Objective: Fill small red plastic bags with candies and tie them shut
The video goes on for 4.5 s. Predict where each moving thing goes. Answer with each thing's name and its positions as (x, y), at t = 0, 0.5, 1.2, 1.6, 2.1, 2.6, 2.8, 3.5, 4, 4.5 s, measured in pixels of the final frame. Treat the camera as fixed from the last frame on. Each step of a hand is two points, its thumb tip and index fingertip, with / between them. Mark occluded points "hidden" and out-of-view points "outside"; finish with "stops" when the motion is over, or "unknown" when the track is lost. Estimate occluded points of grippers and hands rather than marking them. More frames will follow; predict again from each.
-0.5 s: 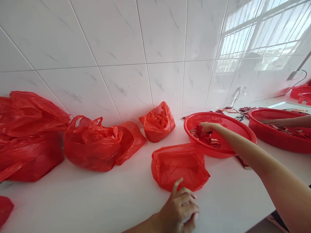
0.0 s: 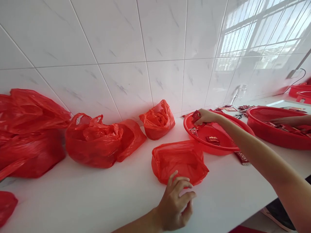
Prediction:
small red plastic bag: (179, 162) (179, 162) (179, 162) (179, 166) (175, 166) (177, 164) (178, 165) (165, 154) (158, 159) (161, 148)
handful of wrapped candies: (197, 117) (177, 164) (172, 166) (175, 164) (169, 164) (169, 164) (169, 164) hidden hidden hidden
left hand: (190, 200)/(196, 198) (190, 203)/(198, 196) (189, 200)/(196, 197) (174, 175)/(177, 175) (161, 175)/(164, 171) (147, 161)/(149, 153) (149, 164)/(151, 159) (127, 124)/(128, 118) (160, 126)/(152, 110) (151, 108)/(150, 108)
right hand: (195, 127)/(196, 125) (174, 161)/(174, 164) (180, 164)/(179, 162) (185, 165)/(182, 166) (183, 164)/(184, 163) (200, 150)/(196, 148) (204, 152)/(198, 143) (194, 119)/(192, 109) (163, 129)/(153, 111) (170, 153)/(165, 143)

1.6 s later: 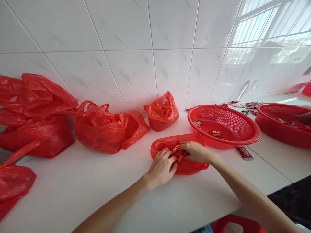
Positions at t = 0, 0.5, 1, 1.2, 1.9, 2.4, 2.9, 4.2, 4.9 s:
small red plastic bag: (181, 156) (177, 156) (179, 153) (179, 155) (169, 141) (163, 145) (165, 136) (147, 143) (166, 140)
left hand: (175, 164)/(178, 164) (163, 163)/(165, 160) (150, 150)/(152, 142) (152, 152)/(154, 148) (133, 110)/(135, 104) (165, 113)/(158, 97) (157, 95)/(156, 96) (156, 102)/(154, 105) (127, 120)/(120, 109)
right hand: (186, 156)/(183, 156) (185, 154)/(185, 154) (202, 142)/(198, 140) (206, 144)/(200, 136) (200, 109)/(199, 99) (170, 115)/(160, 98) (173, 142)/(168, 133) (168, 136)/(165, 124) (183, 119)/(181, 121)

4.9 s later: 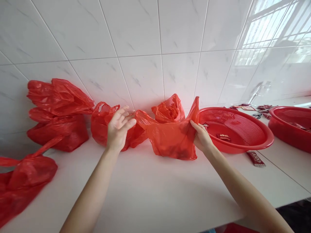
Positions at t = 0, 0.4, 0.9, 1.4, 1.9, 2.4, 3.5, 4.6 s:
small red plastic bag: (173, 140) (171, 139) (169, 142) (171, 140) (173, 144) (178, 145) (173, 149) (173, 148)
left hand: (138, 120)/(131, 109) (154, 123)/(153, 123) (153, 119)/(149, 123) (156, 117)/(154, 121) (165, 116)/(165, 112) (176, 116)/(173, 112) (173, 121)/(172, 130) (168, 123)/(169, 123)
right hand: (190, 120)/(188, 122) (191, 120)/(189, 122) (188, 122)/(182, 124) (183, 112)/(184, 119) (172, 125)/(174, 128) (175, 134)/(180, 133) (177, 128)/(179, 125) (178, 125)/(178, 126)

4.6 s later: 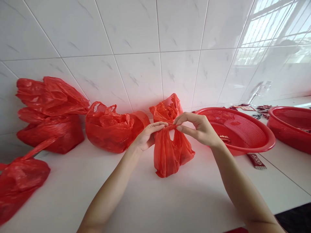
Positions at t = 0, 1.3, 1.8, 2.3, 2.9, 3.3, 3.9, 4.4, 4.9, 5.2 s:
small red plastic bag: (171, 152) (173, 152) (176, 154) (171, 141) (174, 157) (171, 159) (166, 153) (170, 146) (165, 139) (168, 145)
left hand: (166, 125)/(168, 125) (165, 127)/(164, 127) (160, 134)/(159, 131) (162, 124)/(159, 121) (173, 126)/(171, 130) (162, 119)/(160, 122) (162, 120)/(160, 121) (168, 124)/(168, 132) (160, 117)/(159, 122) (160, 118)/(158, 124)
right hand: (177, 127)/(177, 129) (183, 130)/(185, 132) (204, 142)/(203, 144) (186, 119)/(185, 120) (168, 153)/(160, 141) (163, 156)/(166, 152) (162, 142)/(161, 143) (168, 133)/(171, 138) (175, 132)/(171, 132) (175, 135)/(172, 136)

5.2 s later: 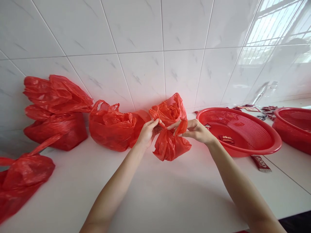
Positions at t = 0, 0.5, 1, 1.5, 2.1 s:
small red plastic bag: (171, 144) (172, 146) (174, 149) (172, 157) (168, 156)
left hand: (163, 117)/(160, 123) (170, 120)/(169, 128) (172, 122)/(171, 125) (169, 122)/(164, 128) (165, 120)/(163, 125)
right hand: (178, 134)/(175, 135) (169, 130)/(173, 134) (166, 135)/(169, 138) (165, 144)/(166, 143) (164, 148)/(168, 148)

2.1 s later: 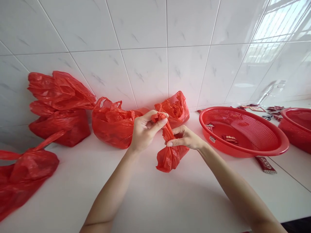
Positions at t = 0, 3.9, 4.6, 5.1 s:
left hand: (169, 119)/(167, 123) (161, 144)/(165, 142) (179, 105)/(179, 104) (168, 111)/(168, 112)
right hand: (168, 146)/(171, 147) (157, 222)/(156, 224) unknown

